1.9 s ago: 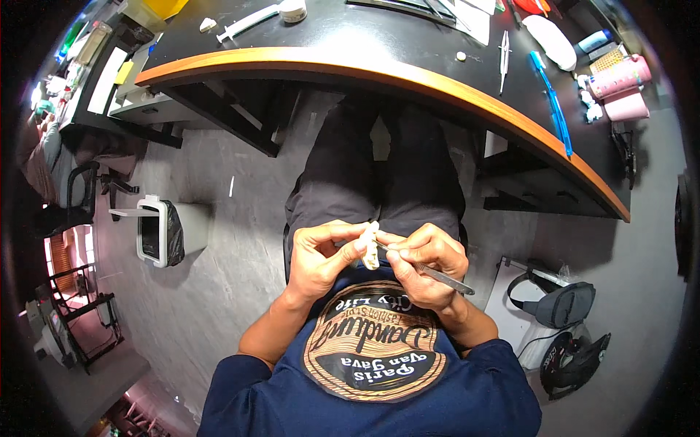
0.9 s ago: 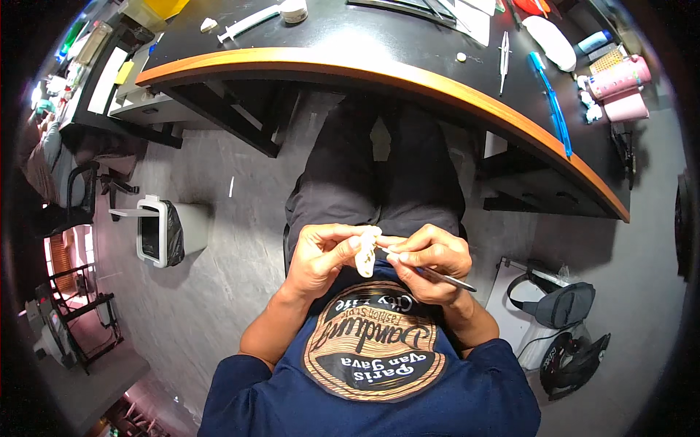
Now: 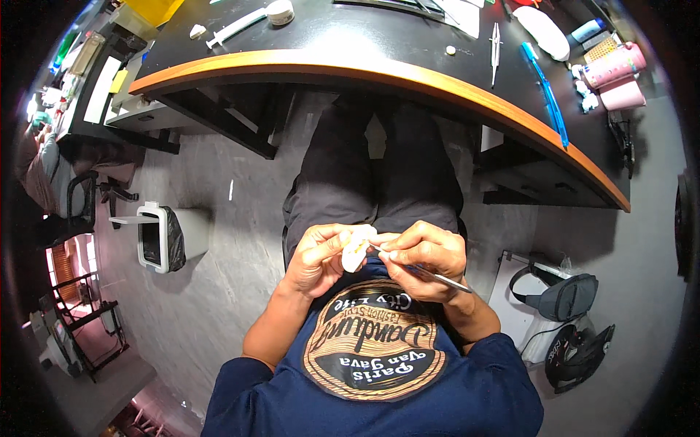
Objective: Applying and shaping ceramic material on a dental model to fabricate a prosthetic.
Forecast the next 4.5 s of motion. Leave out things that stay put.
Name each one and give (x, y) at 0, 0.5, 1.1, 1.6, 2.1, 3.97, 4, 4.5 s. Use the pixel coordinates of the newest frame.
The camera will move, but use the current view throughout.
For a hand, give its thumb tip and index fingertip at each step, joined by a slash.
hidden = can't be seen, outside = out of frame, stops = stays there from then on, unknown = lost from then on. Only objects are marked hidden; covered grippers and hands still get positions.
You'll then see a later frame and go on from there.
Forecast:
left hand: (339, 230)/(363, 225) (338, 232)/(367, 231) (339, 233)/(368, 233) (340, 233)/(366, 234) (343, 231)/(363, 240) (357, 244)/(366, 231) stops
right hand: (384, 253)/(388, 252) (389, 256)/(394, 255) (390, 256)/(398, 252) (387, 254)/(394, 250) (389, 257)/(396, 254) (385, 258)/(396, 260) stops

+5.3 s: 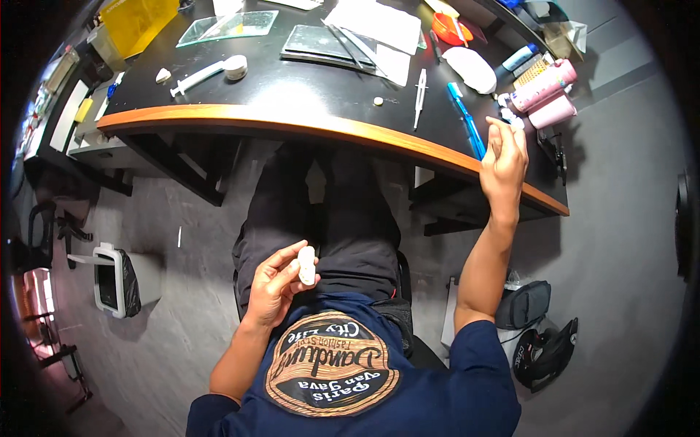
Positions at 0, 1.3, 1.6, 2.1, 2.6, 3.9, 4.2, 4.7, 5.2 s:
cream dental model: (307, 265) (316, 269) (307, 269) (290, 259) (297, 267) (317, 238) (313, 241) (327, 168) (358, 99)
blue toothbrush: (469, 125) (342, 269) (348, 265) (351, 257) (344, 257) (477, 119) stops
left hand: (295, 258)/(304, 239) (314, 278)/(311, 243) (307, 277)/(304, 242) (289, 270)/(286, 232) (296, 280)/(293, 238) (311, 240)/(320, 223) (308, 244)/(318, 223) (320, 176)/(331, 147) (355, 96)/(365, 84)
right hand: (492, 125)/(493, 119) (357, 268)/(358, 267) (364, 265)/(365, 264) (364, 258)/(364, 257) (356, 260)/(356, 261) (490, 124)/(492, 121) (481, 124)/(483, 122) stops

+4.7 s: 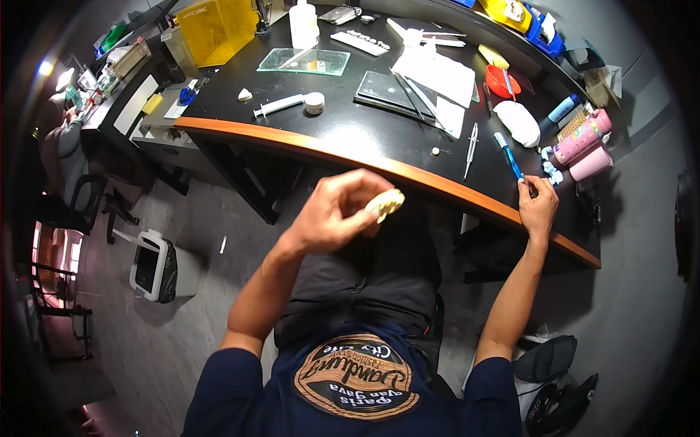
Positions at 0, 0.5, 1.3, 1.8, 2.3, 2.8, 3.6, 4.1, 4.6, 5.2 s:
cream dental model: (385, 203) (416, 145) stops
metal scalpel: hidden hidden hidden hidden hidden (521, 182) (484, 165) (483, 171) stops
small white jar: (314, 103) (314, 103) (309, 97) (330, 55) stops
tiny ceramic tooth crown: (435, 151) (435, 151) (435, 151) (435, 151) (435, 151) (435, 151) (441, 145) (418, 117) stops
left hand: (378, 210)/(390, 186) (413, 142)/(423, 132) (308, 107)/(310, 88) (333, 58)/(330, 47) (361, 59)/(361, 52) (400, 123)/(390, 127) (429, 147)/(437, 141) (416, 116)/(420, 109) (415, 115)/(416, 114) (416, 117)/(416, 117)
right hand: (522, 177)/(524, 174) (524, 174)/(526, 173) (521, 177)/(522, 176) (518, 181)/(519, 180) (519, 177)/(525, 174) (553, 179)/(514, 156) (478, 155)/(470, 152) (474, 161)/(469, 159) stops

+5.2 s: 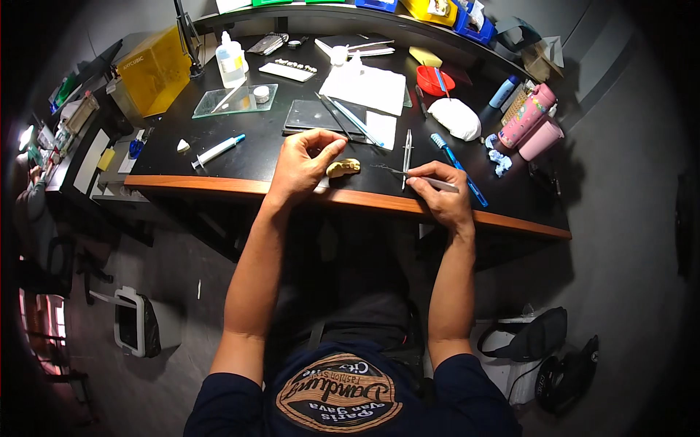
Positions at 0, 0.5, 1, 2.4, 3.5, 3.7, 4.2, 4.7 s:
metal scalpel: (423, 180) (415, 198) (411, 196) stops
right hand: (414, 174)/(411, 171) (400, 193)/(405, 185) (395, 191)/(401, 186) (399, 189)/(402, 187) (395, 187)/(399, 186) (394, 185)/(398, 185) (398, 185)/(404, 184) (400, 189)/(406, 184)

